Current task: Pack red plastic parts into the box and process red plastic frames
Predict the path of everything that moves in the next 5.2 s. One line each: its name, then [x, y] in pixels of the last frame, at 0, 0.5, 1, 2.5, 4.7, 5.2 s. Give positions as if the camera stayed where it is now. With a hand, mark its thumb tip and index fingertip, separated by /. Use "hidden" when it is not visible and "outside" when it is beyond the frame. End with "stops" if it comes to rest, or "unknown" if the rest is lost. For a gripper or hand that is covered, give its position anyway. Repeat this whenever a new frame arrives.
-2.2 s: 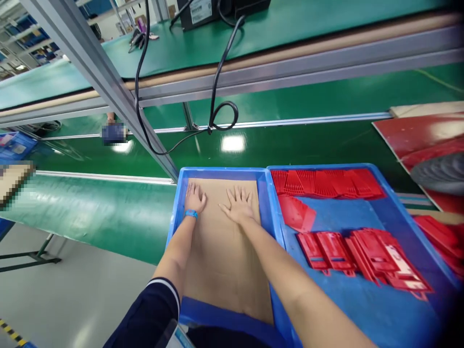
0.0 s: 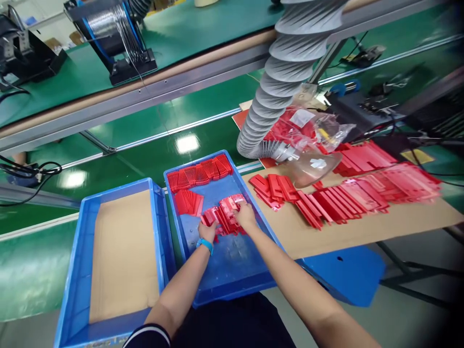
bunch of red plastic frames: [223, 217] [225, 222] [228, 225] [96, 295] stops
right hand: [233, 207]/[237, 202] [232, 212]/[234, 207] [234, 212]/[236, 210] [98, 289]/[109, 269] unknown

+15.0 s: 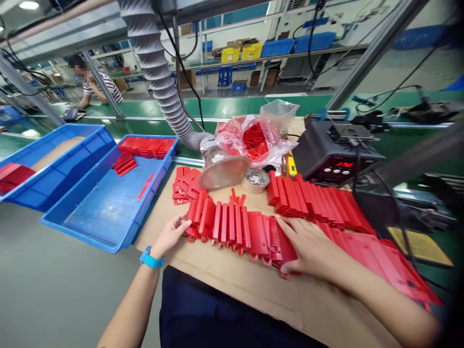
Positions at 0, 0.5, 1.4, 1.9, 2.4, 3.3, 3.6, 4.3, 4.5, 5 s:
stack of red plastic plates: hidden hidden [198, 215] [206, 208] [203, 206] [177, 262] [189, 259] [182, 275] [183, 265] [191, 262]
red slotted plastic frame: hidden hidden hidden [181, 228] [175, 231] [159, 229] stops
left hand: [191, 220]/[191, 215] [215, 229]/[209, 213] [204, 230]/[196, 215] [195, 241]/[184, 211] [187, 220]/[181, 206] [179, 244]/[193, 241] [183, 233]/[192, 228] [178, 242]/[194, 245] [174, 241]/[195, 240] [191, 241]/[204, 243]
right hand: [282, 261]/[275, 219] [253, 223]/[248, 206] [205, 211]/[209, 200] [204, 193]/[201, 187] [205, 191]/[200, 184] [204, 218]/[209, 198] [207, 218]/[206, 197] [210, 203]/[207, 196] [195, 228]/[191, 224] [212, 226]/[218, 210]

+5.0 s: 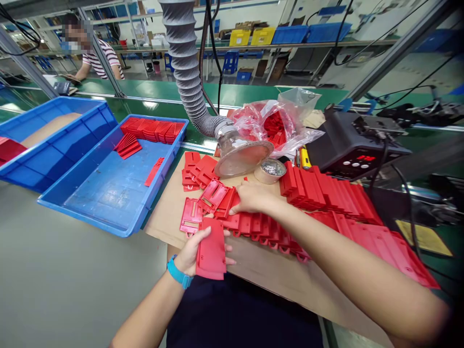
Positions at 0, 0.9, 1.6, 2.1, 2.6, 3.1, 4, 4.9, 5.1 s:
stack of red plastic plates: [211, 248] [206, 255] [207, 253] [200, 247] [205, 249] [207, 251] [205, 251] [214, 253] [216, 254]
red slotted plastic frame: hidden hidden [219, 203] [208, 204] stops
left hand: [211, 227]/[224, 230] [195, 226]/[219, 229] [212, 233]/[215, 227] [203, 226]/[207, 219] [208, 228]/[206, 222] [209, 231]/[204, 221] [202, 232]/[217, 231] [211, 238]/[226, 232] [209, 229]/[229, 232]
right hand: [229, 214]/[235, 198] [223, 218]/[222, 220] [225, 220]/[227, 197] [236, 203]/[238, 201] [224, 218]/[231, 201] [217, 215]/[222, 200] [233, 218]/[240, 194] [254, 223]/[258, 196] [250, 222]/[254, 199]

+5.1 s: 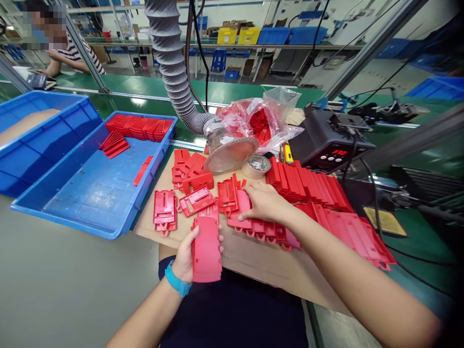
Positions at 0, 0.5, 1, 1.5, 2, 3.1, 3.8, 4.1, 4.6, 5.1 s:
stack of red plastic plates: [207, 249] [218, 253] [218, 253] [227, 247] [258, 244] [271, 255] [283, 278] [275, 275] [242, 252] [243, 253]
red plastic plate: hidden hidden [247, 211] [265, 223] hidden hidden hidden hidden hidden hidden
left hand: [199, 226]/[218, 227] [206, 227]/[226, 230] [221, 239]/[223, 231] [236, 241]/[218, 214] [277, 266]/[251, 215] [272, 272]/[265, 226] [277, 304]/[261, 230] [277, 302]/[259, 236] [265, 280]/[256, 243] [265, 282]/[256, 250]
right hand: [238, 216]/[242, 194] [235, 221]/[234, 221] [245, 218]/[249, 194] [275, 213]/[269, 203] [271, 239]/[266, 221] [263, 260]/[274, 234] [274, 294]/[283, 270] [293, 319]/[281, 258] [255, 222]/[241, 193] [253, 205]/[257, 200]

